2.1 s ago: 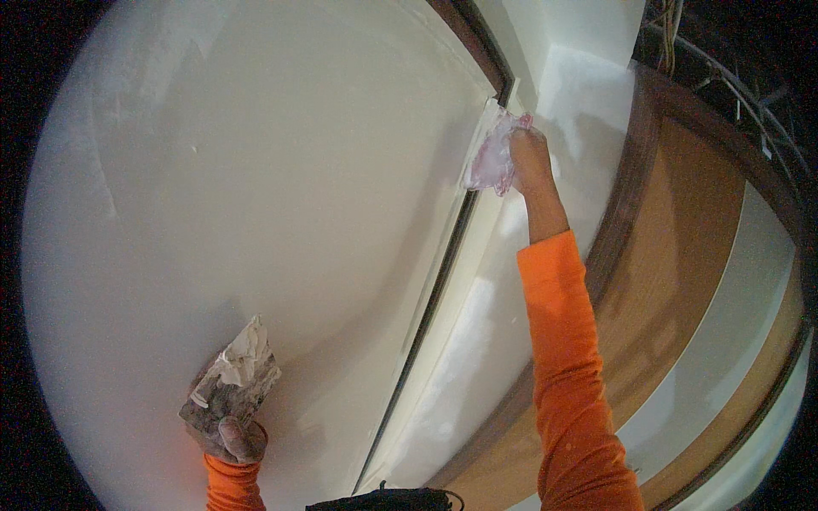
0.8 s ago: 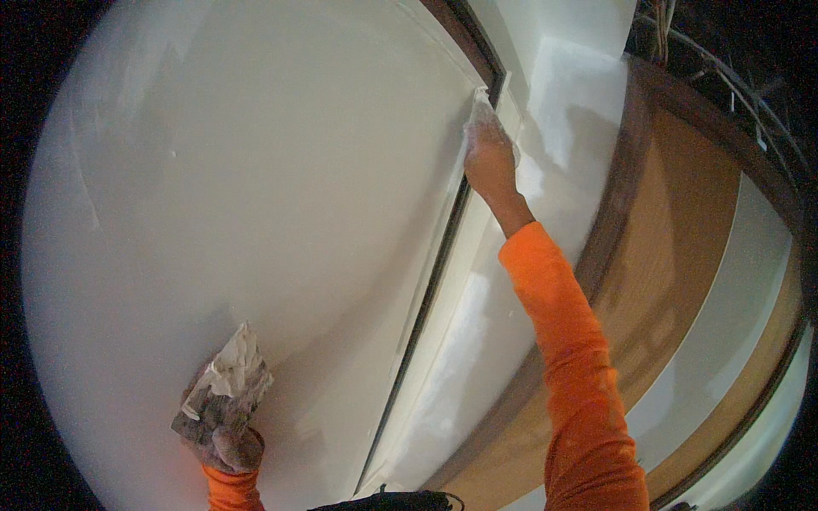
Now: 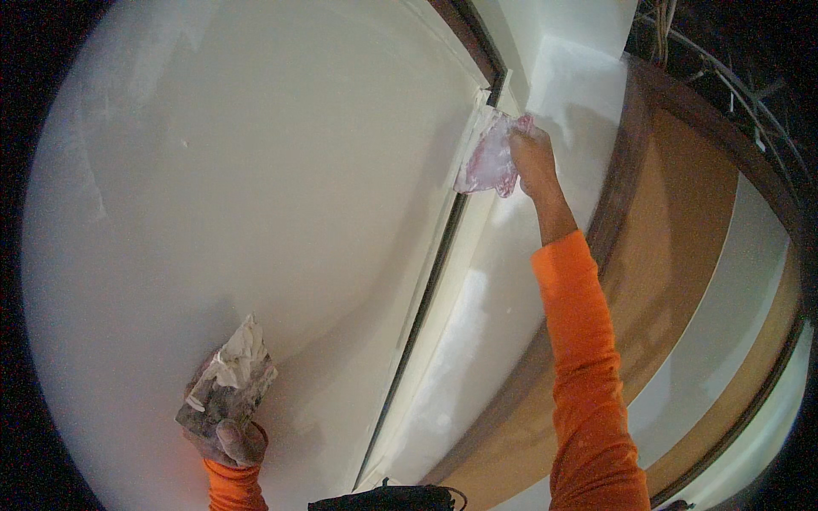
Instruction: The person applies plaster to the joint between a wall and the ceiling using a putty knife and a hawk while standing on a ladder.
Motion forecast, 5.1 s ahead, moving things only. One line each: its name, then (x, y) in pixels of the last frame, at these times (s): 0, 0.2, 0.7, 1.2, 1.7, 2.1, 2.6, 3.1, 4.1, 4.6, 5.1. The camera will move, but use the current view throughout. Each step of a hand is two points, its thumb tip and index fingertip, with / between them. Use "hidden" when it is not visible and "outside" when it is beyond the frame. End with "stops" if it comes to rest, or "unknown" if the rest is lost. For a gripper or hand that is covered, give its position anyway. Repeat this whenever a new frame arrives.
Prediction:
pink plastic putty scraper: (489, 155) (494, 142) (487, 128) (489, 155) (496, 121) (636, 92) (644, 330) (579, 225) (577, 197) (564, 174) (589, 133)
metal putty blade loaded with plaster: (229, 382) (232, 382) (220, 377) (216, 410) (187, 420) outside outside outside outside hidden hidden
left hand: (247, 415)/(214, 378) (239, 410)/(214, 377) (231, 400)/(209, 379) (214, 443)/(200, 401) (187, 459)/(180, 399) outside outside outside outside unknown
right hand: (512, 131)/(506, 139) (508, 120)/(506, 130) (506, 112)/(498, 114) (508, 134)/(505, 144) (525, 90)/(515, 102) (746, 91)/(697, 96) (669, 323)/(658, 312) (597, 208)/(592, 204) (602, 166)/(589, 151) (594, 136)/(580, 147) (644, 31)/(602, 79)

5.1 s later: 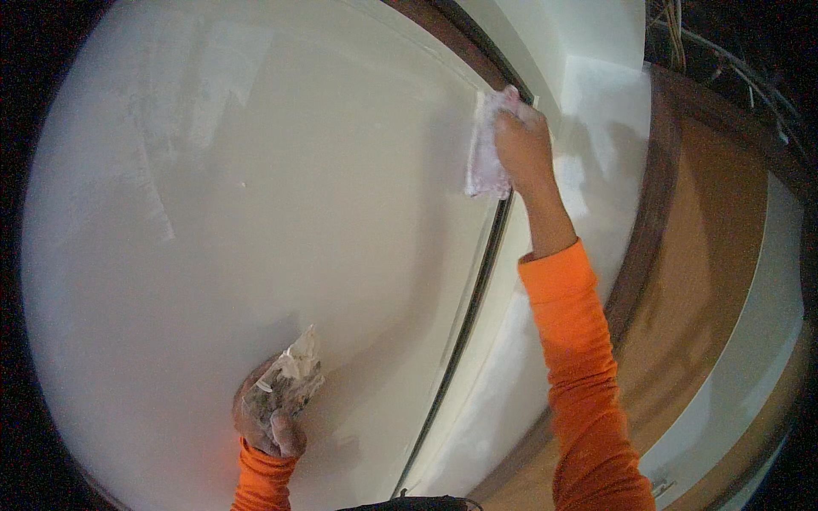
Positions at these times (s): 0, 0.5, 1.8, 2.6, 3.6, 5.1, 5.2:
pink plastic putty scraper: (489, 143) (479, 200) (484, 213) (498, 302) (537, 203) (544, 158) (548, 140)
metal putty blade loaded with plaster: (286, 382) (295, 387) (298, 374) (323, 391) (317, 380) (338, 389) (336, 390)
left hand: (280, 408)/(273, 364) (282, 411)/(275, 371) (290, 397)/(264, 359) (330, 422)/(295, 385) (306, 415)/(291, 371) (336, 423)/(312, 379) (334, 427)/(308, 384)
right hand: (500, 102)/(496, 122) (514, 192)/(494, 162) (462, 224)/(479, 203) (530, 262)/(508, 272) (538, 186)/(537, 173) (547, 174)/(563, 155) (548, 162)/(564, 140)

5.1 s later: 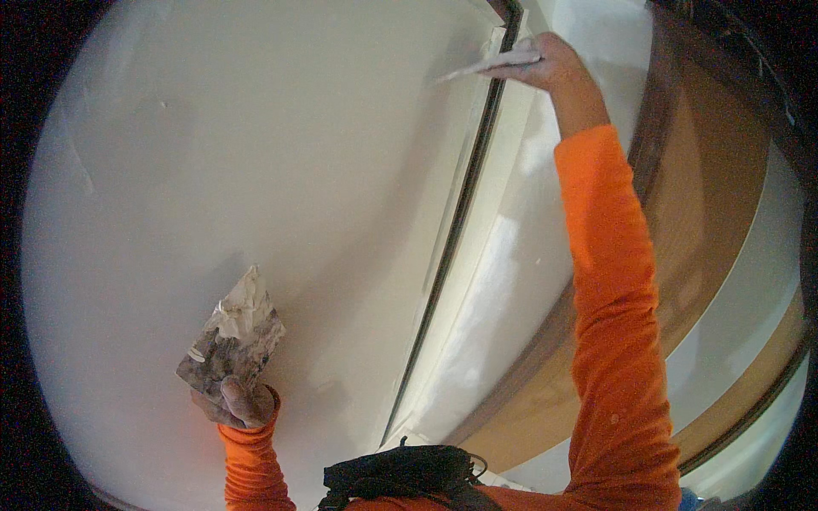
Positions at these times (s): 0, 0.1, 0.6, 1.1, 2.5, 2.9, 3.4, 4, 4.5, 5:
pink plastic putty scraper: (492, 63) (496, 42) (508, 87) (486, 86) (496, 82) (489, 85) (485, 75) (498, 78) (482, 84) (462, 83)
metal putty blade loaded with plaster: (234, 337) (233, 338) (230, 334) (230, 332) (240, 335) (238, 337) (213, 326) (247, 286) (244, 312) (223, 285)
left hand: (225, 377)/(214, 328) (224, 381)/(212, 333) (222, 375)/(205, 324) (253, 360)/(218, 326) (240, 361)/(230, 333) (240, 368)/(224, 333) (222, 348)/(202, 324) (247, 310)/(230, 284) (250, 329)/(233, 312) (220, 308)/(208, 281)
right hand: (494, 80)/(519, 61) (495, 66)/(519, 45) (520, 61)/(508, 68) (479, 53)/(481, 54) (513, 53)/(510, 65) (503, 60)/(502, 62) (506, 57)/(505, 59) (511, 57)/(512, 65) (495, 70)/(493, 68) (465, 65)/(472, 61)

